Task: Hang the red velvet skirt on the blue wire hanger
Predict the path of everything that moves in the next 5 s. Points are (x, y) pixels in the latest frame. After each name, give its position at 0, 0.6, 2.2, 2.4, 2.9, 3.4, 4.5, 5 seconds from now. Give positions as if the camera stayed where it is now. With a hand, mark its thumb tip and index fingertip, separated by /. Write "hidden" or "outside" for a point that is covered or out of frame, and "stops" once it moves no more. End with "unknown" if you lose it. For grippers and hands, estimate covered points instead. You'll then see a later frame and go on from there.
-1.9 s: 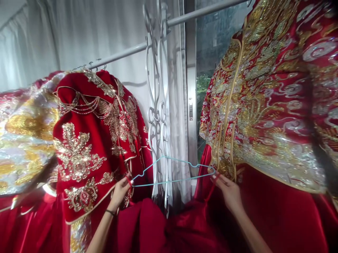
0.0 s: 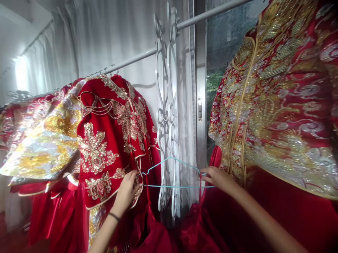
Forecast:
red velvet skirt: (174, 235) outside (176, 239) (171, 238) (179, 234) (182, 222) (170, 224) (177, 221)
left hand: (141, 186)/(141, 179) outside/(136, 248) (148, 182)/(148, 179) (148, 180)/(148, 178) (144, 178)/(144, 178) (147, 177)/(147, 183) (127, 191)/(128, 190) (146, 178)/(146, 173)
right hand: (203, 176)/(200, 174) (147, 181)/(145, 179) (211, 228)/(211, 227) (220, 223)/(220, 226) (226, 188)/(223, 180) (208, 166)/(209, 171) (147, 180)/(146, 175) (151, 174)/(146, 158)

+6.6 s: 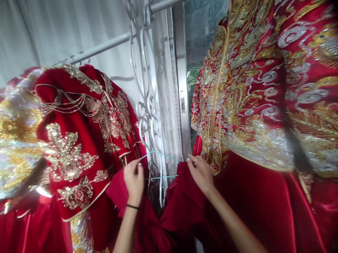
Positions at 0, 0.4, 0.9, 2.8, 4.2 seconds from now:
red velvet skirt: (163, 219) (161, 222) (162, 225) (161, 234) (158, 232)
left hand: (140, 164)/(141, 160) (132, 173)/(125, 169) (126, 176)/(126, 174) (107, 223)/(100, 209) (131, 177)/(129, 183)
right hand: (188, 159)/(186, 156) (177, 166)/(179, 159) (187, 166)/(188, 165) (199, 185)/(197, 179) (182, 170)/(187, 175)

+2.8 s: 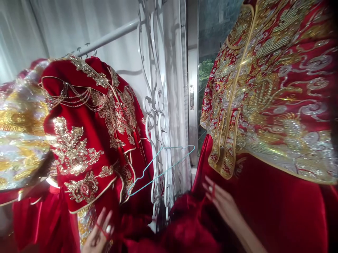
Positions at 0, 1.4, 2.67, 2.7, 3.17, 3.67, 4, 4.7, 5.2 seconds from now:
red velvet skirt: (166, 235) (165, 233) (153, 226) (153, 227) (165, 223) (166, 224) (168, 224) (174, 214) (164, 219)
left hand: (112, 218)/(105, 204) (136, 175)/(134, 180) (123, 185)/(124, 186) (128, 182)/(128, 183) (135, 187)/(133, 176) (137, 173)/(135, 172) (136, 172)/(133, 171) (137, 172)/(137, 173) (123, 200)/(122, 188)
right hand: (209, 188)/(206, 181) (189, 171)/(195, 176) (137, 176)/(135, 176) (137, 177)/(134, 175) (194, 188)/(191, 182) (205, 213)/(205, 211) (218, 186)/(214, 188) (201, 159)/(199, 160) (165, 161)/(161, 159)

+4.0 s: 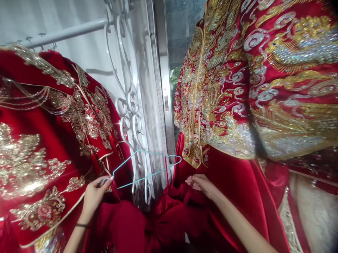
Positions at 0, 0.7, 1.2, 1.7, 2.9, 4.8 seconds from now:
red velvet skirt: (151, 226) (156, 214) (146, 222) (139, 223) (149, 212) (149, 227)
left hand: (113, 179)/(111, 179) (115, 179)/(115, 181) (98, 214)/(98, 201) (92, 195)/(95, 196) (102, 181)/(102, 184) unknown
right hand: (191, 178)/(188, 180) (175, 156)/(174, 157) (143, 163)/(139, 161) (111, 184)/(113, 187) (175, 152)/(173, 154) unknown

